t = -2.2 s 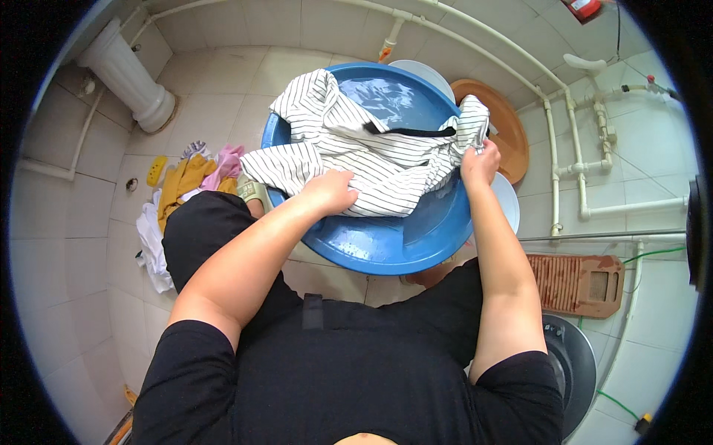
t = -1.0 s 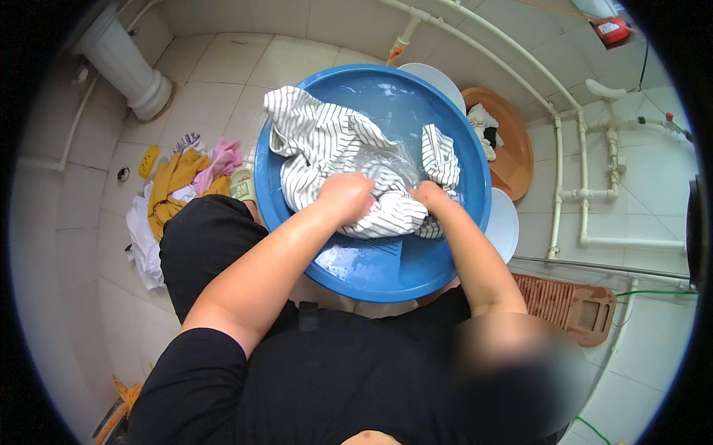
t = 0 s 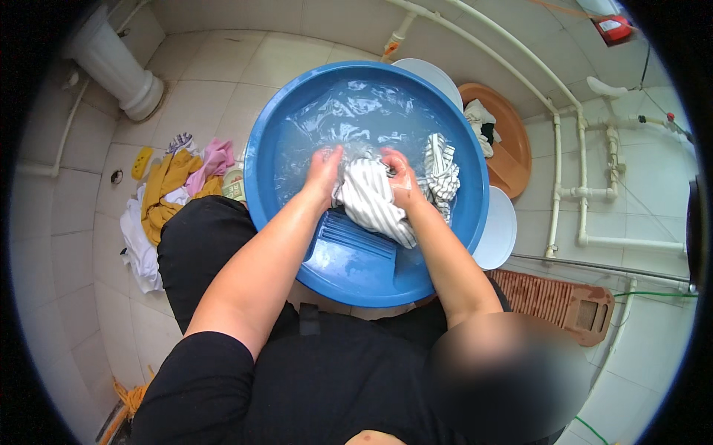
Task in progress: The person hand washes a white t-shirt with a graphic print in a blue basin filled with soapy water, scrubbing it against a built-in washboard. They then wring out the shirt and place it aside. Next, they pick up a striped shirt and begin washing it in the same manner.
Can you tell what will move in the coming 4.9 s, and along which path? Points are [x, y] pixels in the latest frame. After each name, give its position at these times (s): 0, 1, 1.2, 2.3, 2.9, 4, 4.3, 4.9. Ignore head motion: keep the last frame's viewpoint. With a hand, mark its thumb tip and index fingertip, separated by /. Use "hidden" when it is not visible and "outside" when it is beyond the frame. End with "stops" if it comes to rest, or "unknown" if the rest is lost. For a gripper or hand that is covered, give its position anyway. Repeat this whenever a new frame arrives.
white shirt with black stripes: [377, 195] [381, 197] [373, 199] [373, 189] [372, 198] [373, 211] [366, 189] [377, 198]
left hand: [337, 146]/[335, 151] [343, 155]/[335, 146] [345, 145]/[354, 150] [337, 152]/[338, 146] [358, 181]/[332, 166] [365, 156]/[374, 169] [318, 144]/[324, 144] [346, 134]/[370, 156]
right hand: [376, 173]/[381, 161] [383, 171]/[398, 166] [364, 172]/[372, 155] [408, 157]/[406, 157] [386, 182]/[410, 165] [365, 159]/[374, 163] [403, 182]/[417, 167] [409, 180]/[388, 175]

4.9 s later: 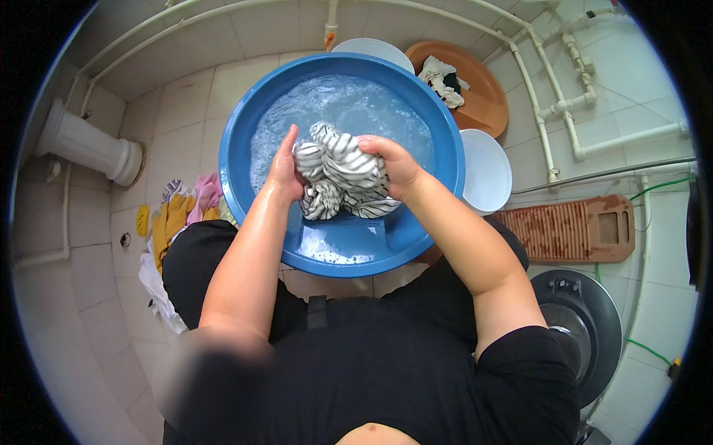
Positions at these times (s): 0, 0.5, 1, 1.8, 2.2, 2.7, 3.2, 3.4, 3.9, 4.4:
white shirt with black stripes: [343, 172] [353, 183] [349, 163] [343, 144] [329, 153] [355, 178] [348, 158] [331, 158] [330, 159] [342, 141]
left hand: [298, 127]/[329, 139] [359, 199]/[351, 180] [341, 134]/[333, 138] [289, 137]/[288, 133] [280, 178]/[273, 174] [353, 200]/[354, 180] [315, 150]/[321, 147] [299, 133]/[330, 142] [310, 164]/[340, 155] [327, 158]/[324, 153]
right hand: [361, 144]/[342, 146] [351, 208]/[359, 175] [356, 135]/[358, 143] [391, 130]/[397, 126] [362, 157]/[370, 150] [374, 153]/[368, 142] [391, 134]/[386, 122] [321, 189]/[321, 167] [302, 204]/[319, 201] [381, 149]/[390, 148]

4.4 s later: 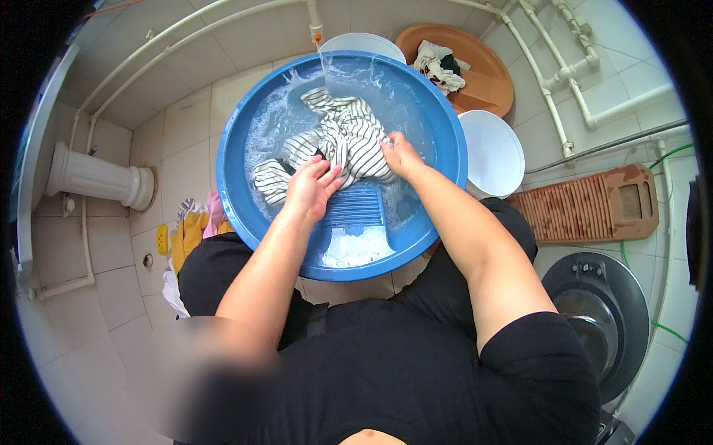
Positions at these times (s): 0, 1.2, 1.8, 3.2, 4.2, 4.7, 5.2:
white shirt with black stripes: [338, 141] [323, 155] [335, 157] [339, 154] [326, 145] [314, 148] [328, 157]
left hand: [321, 161]/[320, 156] [303, 177]/[316, 168] [314, 158]/[312, 155] [314, 153]/[329, 152] [320, 162]/[339, 162] [253, 131]/[266, 125] [323, 182]/[319, 172]
right hand: [381, 144]/[391, 142] [301, 211]/[305, 203] [374, 160]/[388, 167] [385, 139]/[397, 138] [319, 168]/[330, 169] [349, 140]/[352, 140] [341, 153]/[345, 156]

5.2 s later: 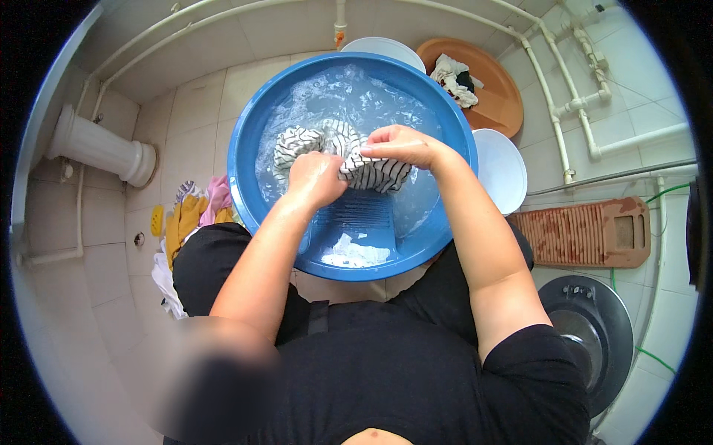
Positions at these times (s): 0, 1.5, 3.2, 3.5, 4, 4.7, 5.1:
white shirt with black stripes: [348, 156] [318, 161] [328, 155] [330, 159] [358, 196] [350, 191] [340, 191]
left hand: [339, 180]/[336, 170] [331, 160]/[348, 160] [332, 155]/[353, 161] [352, 158]/[368, 166] [363, 169]/[364, 165] [330, 154]/[336, 152] [313, 136]/[345, 145]
right hand: [364, 154]/[365, 158] [327, 170]/[337, 165] [332, 177]/[340, 177] [370, 146]/[377, 148] [368, 178]/[366, 162] [385, 175]/[391, 164] [333, 178]/[342, 166]

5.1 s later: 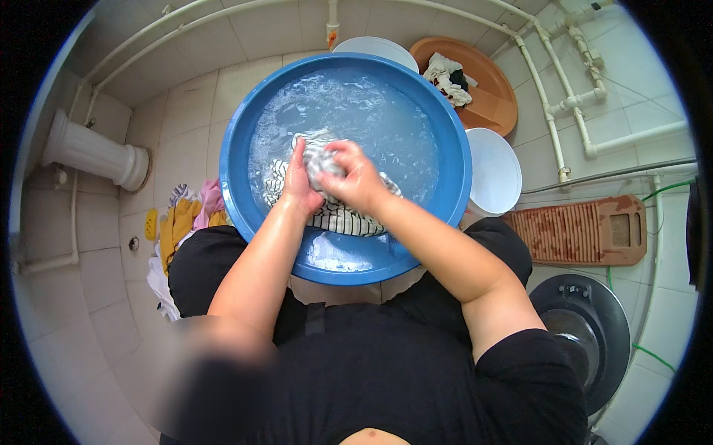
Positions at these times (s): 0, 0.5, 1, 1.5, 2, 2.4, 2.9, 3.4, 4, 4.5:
white shirt with black stripes: [331, 195] [315, 181] [341, 180] [317, 165] [311, 175] [344, 180] [326, 164] [313, 164] [342, 182] [318, 164]
left hand: [302, 139]/[335, 147] [323, 158]/[343, 159] [315, 156]/[321, 148] [306, 148]/[332, 154] [315, 154]/[336, 158] [328, 150]/[332, 144] [311, 141]/[336, 155] [317, 155]/[335, 163] [335, 159]/[342, 158] [332, 158]/[352, 159]
right hand: [324, 181]/[332, 169] [323, 170]/[333, 165] [374, 151]/[389, 147] [316, 202]/[313, 178] [306, 201]/[317, 187] [386, 149]/[399, 139] [307, 205]/[310, 189] [319, 180]/[326, 173] [385, 149]/[399, 149] [324, 181]/[335, 174]

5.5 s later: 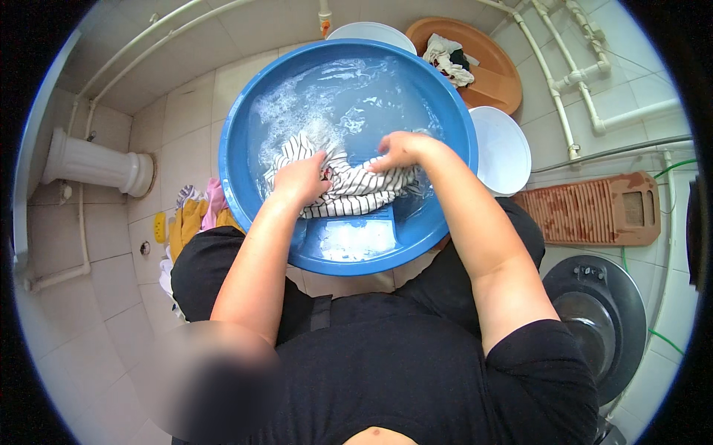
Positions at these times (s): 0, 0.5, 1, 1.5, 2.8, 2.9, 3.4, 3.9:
white shirt with black stripes: [343, 182] [349, 151] [345, 165] [355, 177] [343, 192] [341, 196] [346, 180] [342, 189]
left hand: [328, 179]/[323, 162] [295, 144]/[276, 133] [335, 187]/[312, 190] [347, 192]/[327, 197] [327, 145]/[342, 147] [330, 144]/[347, 144] [314, 143]/[332, 143] [305, 138]/[329, 140]
right hand: [376, 172]/[386, 155] [397, 120]/[398, 108] [385, 143]/[382, 133] [379, 144]/[381, 131] [336, 147]/[344, 143] [331, 156]/[339, 152] [376, 135]/[388, 132] [319, 172]/[324, 157]

